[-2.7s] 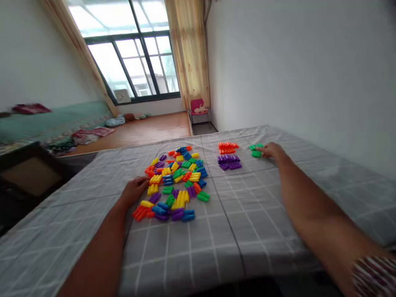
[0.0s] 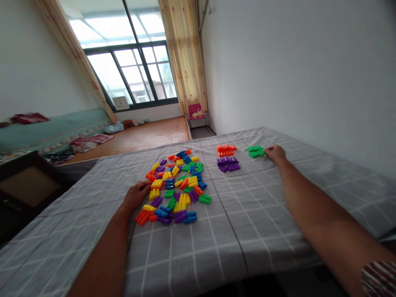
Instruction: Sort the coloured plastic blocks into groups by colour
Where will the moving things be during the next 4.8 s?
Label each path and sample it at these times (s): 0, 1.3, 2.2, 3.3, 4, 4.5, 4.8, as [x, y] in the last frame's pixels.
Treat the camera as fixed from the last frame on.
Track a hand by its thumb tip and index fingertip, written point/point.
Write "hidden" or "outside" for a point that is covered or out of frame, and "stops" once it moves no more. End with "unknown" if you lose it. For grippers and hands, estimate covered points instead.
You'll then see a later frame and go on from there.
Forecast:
green plastic block: hidden hidden [192, 166] [200, 156] [267, 146] [262, 151] [261, 151]
right hand: [264, 150]/[267, 152] [182, 174]/[184, 168] [200, 168]/[199, 168] [202, 160]/[200, 154] [266, 149]/[269, 147] [260, 153]/[264, 151] [260, 153]/[264, 151]

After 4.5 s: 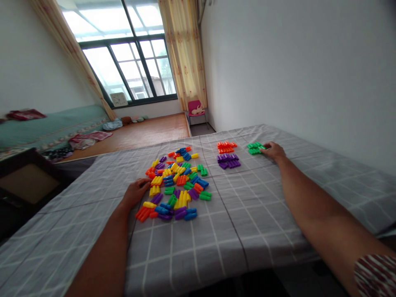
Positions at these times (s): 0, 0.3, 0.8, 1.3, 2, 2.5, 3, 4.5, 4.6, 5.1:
green plastic block: [204, 172] [204, 172] [205, 172] [209, 170] [260, 146] [261, 149] [257, 151] hidden hidden hidden
right hand: [260, 150]/[264, 147] [260, 149]/[264, 147] [204, 173]/[203, 170] [208, 175]/[202, 168] [254, 150]/[255, 145] [255, 152]/[256, 147] [210, 166]/[206, 162] [272, 150]/[268, 145] stops

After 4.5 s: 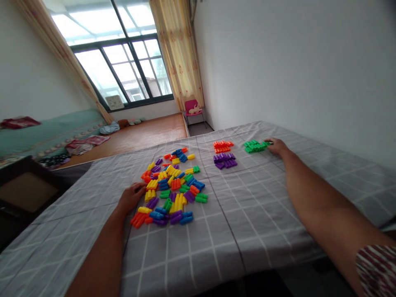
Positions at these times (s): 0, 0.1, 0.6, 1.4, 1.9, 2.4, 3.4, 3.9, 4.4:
green plastic block: hidden hidden hidden hidden [181, 178] [269, 138] [258, 149] stops
yellow plastic block: hidden hidden hidden hidden hidden hidden [191, 159] [183, 163] [174, 167]
right hand: [269, 147]/[265, 142] [268, 148]/[263, 142] [268, 149]/[262, 143] [185, 188]/[176, 185] [183, 180]/[183, 179] [269, 137]/[268, 137] [230, 153]/[227, 151] [189, 170]/[184, 165] [170, 171]/[170, 167]

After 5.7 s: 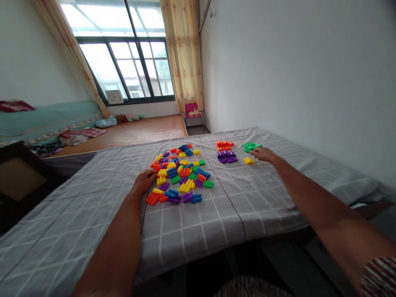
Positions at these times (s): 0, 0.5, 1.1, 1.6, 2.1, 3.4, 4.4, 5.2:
yellow plastic block: [248, 161] [255, 158] [257, 158] [258, 157] [227, 166] stops
yellow plastic block: hidden hidden hidden hidden hidden [192, 167] [224, 169] [224, 169]
blue plastic block: hidden hidden hidden hidden hidden hidden [170, 175] [260, 157]
left hand: [156, 175]/[159, 174] [157, 175]/[159, 174] [157, 175]/[159, 174] [157, 176]/[160, 175] [157, 175]/[160, 175] [148, 176]/[150, 173] stops
right hand: [247, 154]/[251, 158] [255, 162]/[254, 156] [255, 161]/[256, 157] [257, 160]/[258, 156] [227, 170]/[228, 165] [199, 172]/[195, 170] [172, 177]/[170, 174] [260, 153]/[263, 156]

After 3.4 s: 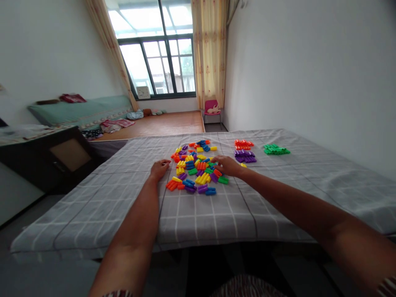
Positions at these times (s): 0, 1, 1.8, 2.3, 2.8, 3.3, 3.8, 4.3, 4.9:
yellow plastic block: [208, 161] [240, 167] stops
blue plastic block: hidden [188, 166] [282, 160] stops
blue plastic block: hidden hidden hidden hidden [206, 148] [206, 148] [206, 147] [236, 141] [291, 160]
right hand: [215, 167]/[211, 164] [189, 168]/[188, 165] [284, 156]/[286, 159] [277, 162]/[280, 158] [279, 156]/[284, 157] [225, 156]/[223, 152] [209, 150]/[205, 147] [233, 144]/[237, 140] [294, 163]/[290, 155]

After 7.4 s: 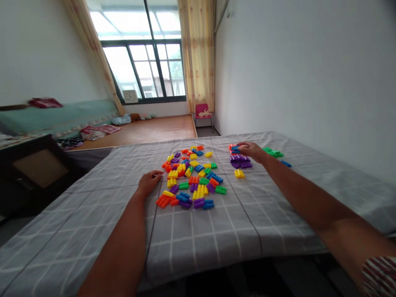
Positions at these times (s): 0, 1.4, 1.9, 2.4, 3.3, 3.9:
blue plastic block: [236, 148] [287, 162] stops
blue plastic block: [199, 153] [199, 153] [199, 153] [199, 155] [301, 159] [291, 162]
right hand: [238, 149]/[238, 146] [289, 159]/[290, 158] [215, 156]/[210, 152] [194, 158]/[193, 154] [299, 161]/[299, 157] [296, 164]/[290, 157]

